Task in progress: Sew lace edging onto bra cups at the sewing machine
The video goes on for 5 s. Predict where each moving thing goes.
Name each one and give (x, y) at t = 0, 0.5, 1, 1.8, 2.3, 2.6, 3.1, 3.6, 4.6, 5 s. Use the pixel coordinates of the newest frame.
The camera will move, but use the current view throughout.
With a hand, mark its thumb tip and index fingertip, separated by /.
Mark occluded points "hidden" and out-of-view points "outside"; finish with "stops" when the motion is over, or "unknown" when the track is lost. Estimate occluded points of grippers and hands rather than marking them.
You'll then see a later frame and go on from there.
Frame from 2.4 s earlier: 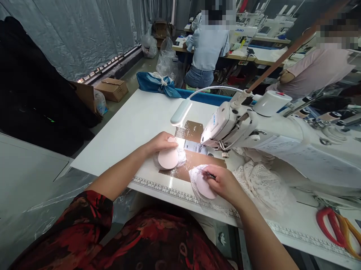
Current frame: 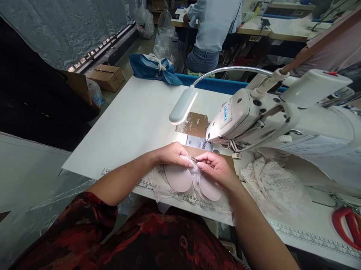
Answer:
black thread snips: (195, 160) (194, 162) (200, 160) (206, 158) (200, 161) (206, 152) (196, 157) (201, 160) (193, 158) (194, 159)
left hand: (194, 168)/(188, 167) (195, 169)/(183, 167) (191, 168)/(188, 167) (177, 152)/(178, 155) (190, 166)/(194, 158) (192, 164)/(189, 165) (194, 165)/(189, 167) (180, 165)/(180, 162) (194, 162)/(183, 164) (194, 164)/(184, 165)
right hand: (196, 163)/(194, 161) (194, 163)/(193, 163) (192, 162)/(191, 162) (201, 155)/(203, 165) (192, 159)/(196, 170) (205, 153)/(198, 154) (195, 158)/(192, 159) (192, 162)/(191, 160) stops

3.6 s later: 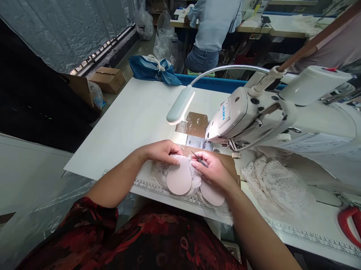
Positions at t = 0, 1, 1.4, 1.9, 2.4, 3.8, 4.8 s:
pale pink lace bra with two joined cups: (193, 182) (193, 180) (193, 180) (192, 181) (156, 138) (142, 119) (142, 119)
black thread snips: (200, 160) (193, 158) (194, 160) (228, 184) (191, 149) (283, 241) (267, 206)
single lace-covered bra cup: hidden hidden hidden hidden hidden (267, 186) (199, 173)
left hand: (180, 165)/(180, 162) (194, 162)/(182, 164) (193, 164)/(184, 165) (172, 172)/(170, 171) (123, 138)/(133, 131) (262, 197)/(274, 184) (197, 167)/(196, 154)
right hand: (192, 162)/(191, 160) (192, 160)/(190, 159) (191, 161)/(190, 160) (219, 183)/(220, 184) (188, 148)/(183, 139) (277, 237)/(264, 224) (258, 205)/(260, 188)

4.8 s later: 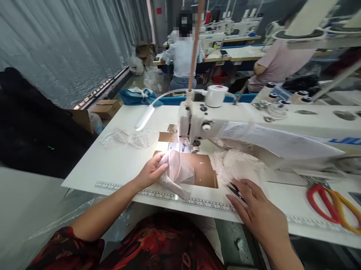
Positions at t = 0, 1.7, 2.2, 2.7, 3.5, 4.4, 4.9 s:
single lace-covered bra cup: hidden hidden (154, 202) (161, 213) (165, 198) (162, 174) (154, 191)
single lace-covered bra cup: (177, 173) hidden (120, 152) stops
left hand: (169, 164)/(171, 155) (129, 158)/(132, 148) (148, 199)/(156, 194) (157, 210)/(164, 172) (160, 185)/(161, 188) (159, 182)/(168, 177) (151, 192)/(154, 163)

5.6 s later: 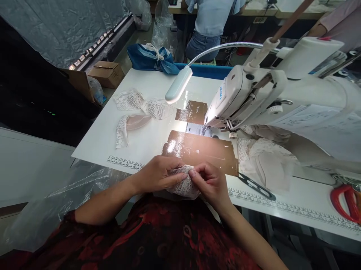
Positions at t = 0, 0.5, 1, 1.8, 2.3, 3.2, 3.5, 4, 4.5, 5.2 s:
single lace-covered bra cup: (183, 182) (180, 184) (181, 183) (183, 124) (187, 136) (188, 136) (187, 135) (189, 128) (168, 137) (164, 131)
single lace-covered bra cup: (132, 126) (132, 126) (132, 126) (132, 126) (132, 126) (132, 126) (132, 126) (132, 126) (137, 124) (193, 173)
left hand: (186, 176)/(183, 174) (187, 177)/(183, 179) (190, 180)/(187, 175) (187, 130)/(182, 135) (204, 152)/(198, 153) (201, 136)/(204, 134) (200, 137)/(205, 132) (196, 133)/(200, 128) (139, 131)/(140, 123) (182, 150)/(185, 144)
right hand: (190, 170)/(194, 178) (191, 173)/(191, 177) (192, 171)/(194, 179) (224, 152)/(219, 150) (211, 148)/(201, 147) (210, 145)/(202, 137) (210, 146)/(201, 138) (210, 146)/(201, 138) (207, 145)/(200, 140) (209, 163)/(201, 156)

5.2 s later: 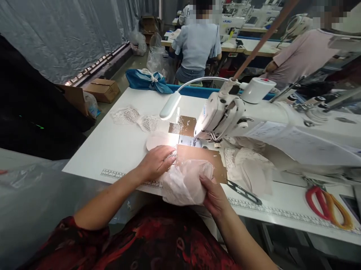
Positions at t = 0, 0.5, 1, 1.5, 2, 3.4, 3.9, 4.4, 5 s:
single lace-covered bra cup: (159, 143) (129, 146) stops
single lace-covered bra cup: (186, 182) (203, 174) (196, 178) (187, 189) (189, 189) (158, 141) (179, 145) (181, 142) (181, 138)
left hand: (175, 160)/(178, 155) (160, 174)/(161, 151) (181, 185)/(190, 182) (189, 183)/(188, 182) (186, 177)/(183, 185) (158, 128)/(156, 134) (194, 161)/(189, 162) (195, 152)/(195, 152) (192, 146)/(195, 143)
right hand: (199, 171)/(193, 166) (201, 195)/(197, 195) (201, 183)/(205, 186) (190, 187)/(191, 174) (194, 180)/(195, 187) (213, 164)/(210, 166) (200, 156)/(193, 157) (201, 157)/(193, 150) (201, 158)/(192, 150)

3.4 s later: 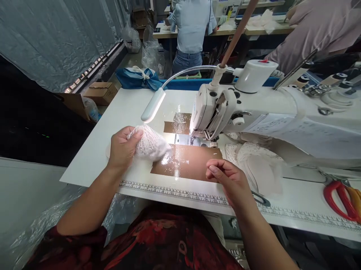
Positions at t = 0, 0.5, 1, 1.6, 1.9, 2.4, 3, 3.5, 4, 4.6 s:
single lace-covered bra cup: (149, 144) (175, 145) (177, 142) (177, 137) (176, 136) (182, 168) (184, 167) (177, 159) (180, 154) (177, 154)
left hand: (146, 131)/(145, 137) (191, 161)/(187, 162) (192, 151)/(192, 151) (189, 146)/(192, 141) (185, 143)/(189, 138) (182, 162)/(190, 156) (186, 159)/(191, 149) (179, 152)/(190, 147) (183, 157)/(182, 161) (184, 163)/(191, 162)
right hand: (209, 166)/(207, 167) (197, 155)/(190, 157) (199, 157)/(191, 149) (199, 157)/(190, 148) (200, 157)/(190, 151) (201, 158)/(191, 153) (198, 156)/(192, 153) (199, 157)/(190, 154) (204, 159)/(194, 158) (199, 170)/(189, 167)

